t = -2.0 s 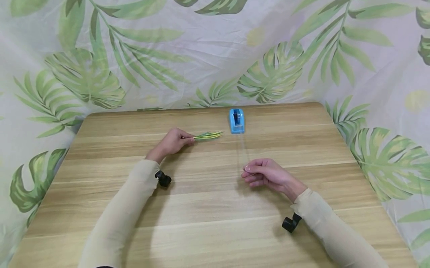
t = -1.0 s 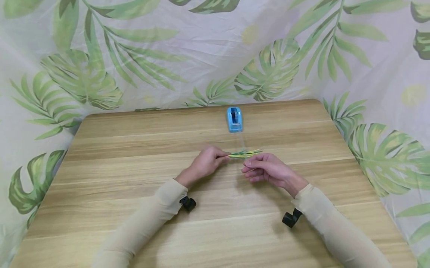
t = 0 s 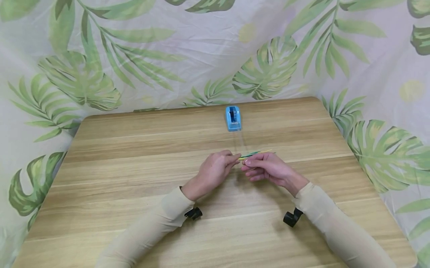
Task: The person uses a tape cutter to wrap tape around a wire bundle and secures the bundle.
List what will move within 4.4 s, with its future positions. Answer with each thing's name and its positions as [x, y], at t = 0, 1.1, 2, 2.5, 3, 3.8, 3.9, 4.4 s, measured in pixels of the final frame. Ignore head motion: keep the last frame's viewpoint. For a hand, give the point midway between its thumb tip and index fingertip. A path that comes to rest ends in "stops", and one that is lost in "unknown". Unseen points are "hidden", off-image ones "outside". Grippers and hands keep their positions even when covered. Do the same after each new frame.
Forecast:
right hand: [236, 163] [234, 164] [234, 163] [233, 160] [230, 158] [231, 157] [231, 158] [242, 150]

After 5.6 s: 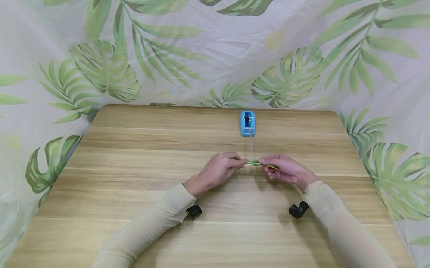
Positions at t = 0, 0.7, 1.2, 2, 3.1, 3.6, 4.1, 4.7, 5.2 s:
left hand: [238, 163] [237, 164] [237, 165] [230, 165] [227, 162] [228, 161] stops
right hand: [251, 162] [250, 160] [249, 163] [248, 162] [248, 162] [248, 159] [251, 151] [248, 160] [248, 161]

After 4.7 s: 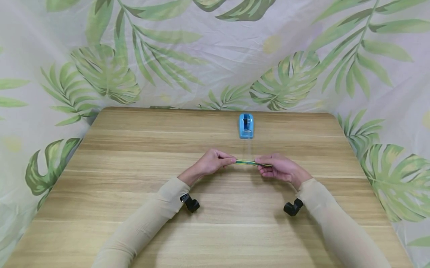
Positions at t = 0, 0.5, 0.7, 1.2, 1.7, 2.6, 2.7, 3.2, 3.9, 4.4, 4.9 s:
right hand: [247, 161] [247, 163] [247, 162] [246, 162] [246, 160] [247, 156] [249, 152] [251, 153] [250, 157] stops

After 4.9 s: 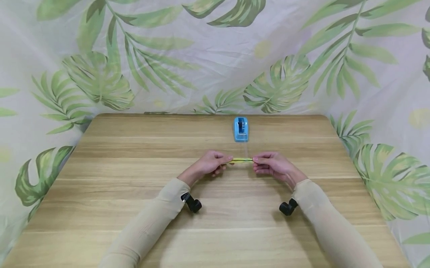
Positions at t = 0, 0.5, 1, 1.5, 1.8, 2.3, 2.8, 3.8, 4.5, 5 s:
left hand: [224, 161] [223, 159] [224, 157] stops
right hand: [245, 159] [244, 159] [244, 158] [246, 152] [247, 150] [245, 154] [244, 155] [244, 156] [243, 153] [245, 148]

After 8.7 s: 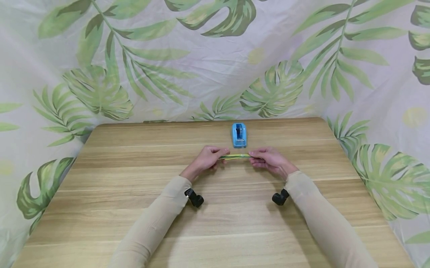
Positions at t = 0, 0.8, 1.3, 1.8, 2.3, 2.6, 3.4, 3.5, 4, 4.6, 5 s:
right hand: [241, 154] [241, 153] [243, 147] [242, 149] [241, 151] [242, 151] [241, 150] [241, 150] [243, 143] [241, 147] [241, 150]

